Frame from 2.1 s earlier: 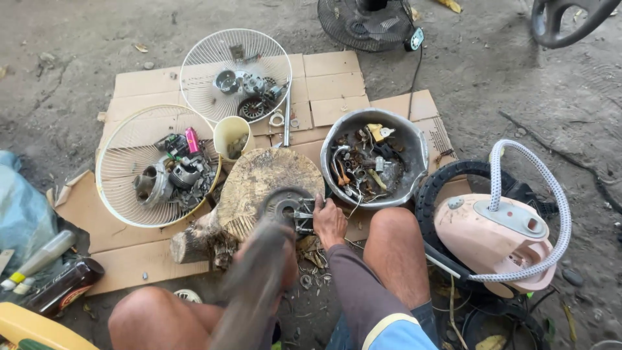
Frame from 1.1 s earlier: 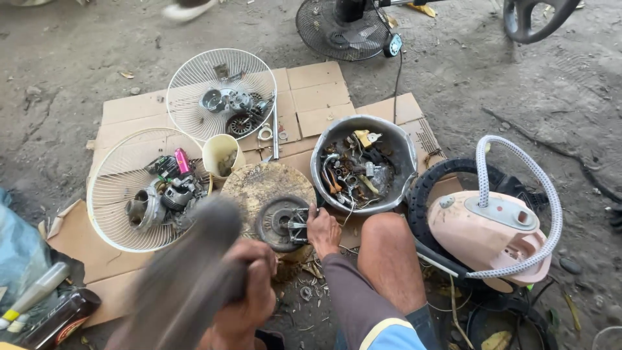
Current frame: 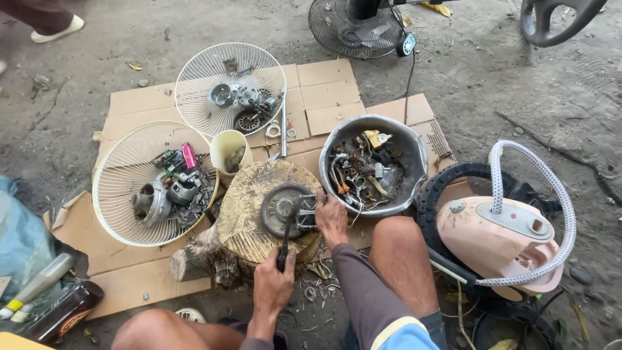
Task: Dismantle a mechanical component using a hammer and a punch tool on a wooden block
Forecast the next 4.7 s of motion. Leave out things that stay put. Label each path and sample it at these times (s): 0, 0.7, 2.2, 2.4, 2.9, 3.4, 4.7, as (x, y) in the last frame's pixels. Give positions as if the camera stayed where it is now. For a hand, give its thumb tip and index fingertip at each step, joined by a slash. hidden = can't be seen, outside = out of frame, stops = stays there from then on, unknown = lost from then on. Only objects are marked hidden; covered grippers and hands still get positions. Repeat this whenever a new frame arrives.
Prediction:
ball-peen hammer: (288, 228) (239, 222) (251, 239) (253, 237) (254, 235) stops
ribbed metal motor part: (306, 212) (302, 213) (298, 201) (295, 202) (307, 194) (316, 192) (300, 194)
left hand: (292, 254)/(291, 261) (280, 240)/(280, 231) (263, 254)/(270, 264) (264, 252)/(271, 264) (267, 252)/(273, 264) stops
right hand: (321, 190)/(329, 195) (319, 190)/(323, 203) (316, 178)/(314, 197) (314, 177)/(304, 191) (305, 176)/(296, 187) (325, 169)/(302, 187) (303, 222)/(304, 170)

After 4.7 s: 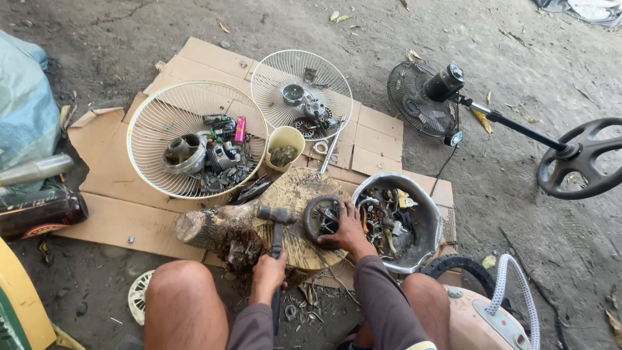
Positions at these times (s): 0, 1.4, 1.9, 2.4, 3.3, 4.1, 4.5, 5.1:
ball-peen hammer: (277, 233) (278, 229) (279, 231) (277, 229) (275, 230) (301, 239) (305, 231) (318, 210)
ribbed metal motor part: (328, 218) (325, 239) (326, 230) (330, 227) (328, 232) (319, 234) stops
left hand: (283, 255)/(281, 266) (282, 250)/(276, 262) (283, 251)/(281, 264) (280, 250)/(276, 261) (282, 247)/(279, 257) (293, 261)/(291, 260) (305, 254)/(302, 253) (361, 236)/(359, 222)
right hand: (319, 244)/(341, 199) (313, 277)/(329, 227) (317, 263)/(326, 220) (332, 238)/(330, 223) (321, 254)/(341, 218) (314, 252)/(329, 214) stops

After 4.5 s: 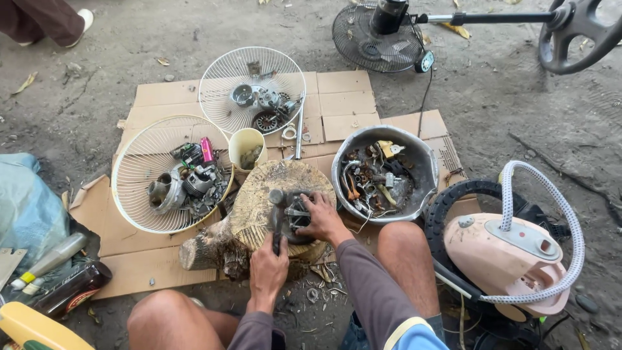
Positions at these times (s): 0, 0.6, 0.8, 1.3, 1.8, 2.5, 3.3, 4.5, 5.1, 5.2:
ball-peen hammer: (277, 219) (217, 210) (191, 272) (250, 221) (250, 231) (253, 235) (244, 240) (188, 238) (283, 223) (287, 223)
ribbed metal motor part: (298, 213) (296, 213) (297, 213) (302, 206) (310, 209) (299, 207) (307, 218) stops
left hand: (284, 240)/(283, 239) (275, 214)/(269, 202) (261, 230)/(262, 224) (258, 243)/(258, 249) (260, 247)/(263, 252) (261, 251)/(266, 259) (252, 250)/(255, 257) (276, 232)/(282, 222) (290, 245)/(293, 242) (293, 241)/(290, 236)
right hand: (299, 234)/(301, 194) (297, 233)/(302, 193) (299, 233)/(301, 193) (302, 227)/(307, 187) (315, 194)/(334, 195) (296, 198)/(305, 176) (312, 200)/(333, 207) (320, 205)/(331, 207) (320, 205)/(329, 209) (323, 205)/(327, 212)

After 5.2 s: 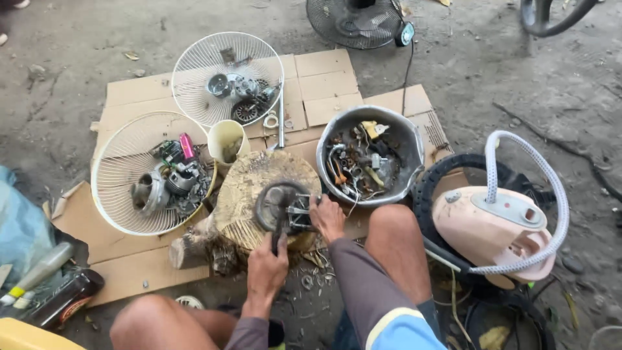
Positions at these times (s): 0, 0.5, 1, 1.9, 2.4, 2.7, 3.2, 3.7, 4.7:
ball-peen hammer: (278, 219) (230, 194) (263, 211) (224, 264) (287, 193) (278, 207) (266, 240) (289, 212) (381, 142)
ribbed metal motor part: (299, 213) (300, 212) (300, 213) (303, 210) (306, 209) (307, 210) (305, 209) (309, 205) (311, 202)
left hand: (285, 237)/(282, 232) (271, 231)/(271, 220) (280, 244)/(278, 241) (210, 288)/(234, 288) (291, 233)/(287, 229) (296, 236)/(292, 234) (283, 224)/(281, 225) (290, 240)/(290, 244) (303, 231)/(291, 209)
right hand: (315, 196)/(320, 203) (313, 190)/(324, 197) (315, 195)/(322, 206) (317, 190)/(323, 199) (320, 189)/(329, 193) stops

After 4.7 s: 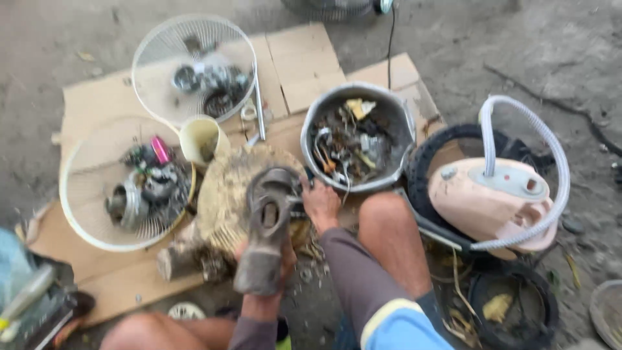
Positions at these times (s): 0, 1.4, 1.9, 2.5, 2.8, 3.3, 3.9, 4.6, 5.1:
ball-peen hammer: hidden (178, 169) (200, 205) (149, 210) (149, 210) (149, 210) (149, 210) (201, 248) (175, 278)
ribbed metal motor part: (296, 199) (296, 204) (294, 202) (295, 201) (293, 201) (297, 201) (297, 203) (287, 198) (297, 214)
left hand: (287, 235)/(271, 215) (284, 199)/(279, 212) (252, 227)/(245, 231) (280, 188)/(282, 186) (282, 173)/(290, 174) (264, 163)/(264, 157) (256, 226)/(242, 229) (263, 250)/(242, 236) (265, 252)/(238, 229)
right hand: (303, 179)/(313, 190) (303, 181)/(313, 190) (302, 180)/(314, 184) (299, 178)/(312, 184) (297, 177)/(309, 188) (304, 176)/(314, 186) (301, 180)/(313, 190) (279, 188)/(297, 178) (302, 186)/(306, 188)

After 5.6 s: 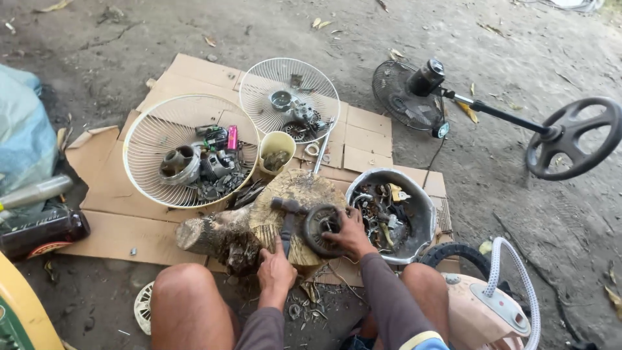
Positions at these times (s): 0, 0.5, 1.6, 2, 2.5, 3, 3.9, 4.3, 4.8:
ball-peen hammer: (288, 226) (272, 226) (375, 265) (341, 249) (485, 248) (507, 254) (571, 235) (524, 248) (526, 266)
left hand: (284, 267)/(275, 234) (294, 257)/(285, 248) (282, 270)/(270, 269) (267, 260)/(255, 253) (311, 252)/(309, 254) (309, 267)/(303, 270) (314, 268)/(309, 267) (312, 267)/(307, 274) (359, 241)/(362, 238)
right hand: (324, 238)/(334, 205) (323, 242)/(332, 212) (330, 234)/(343, 219) (326, 245)/(346, 215) (326, 250)/(341, 212) stops

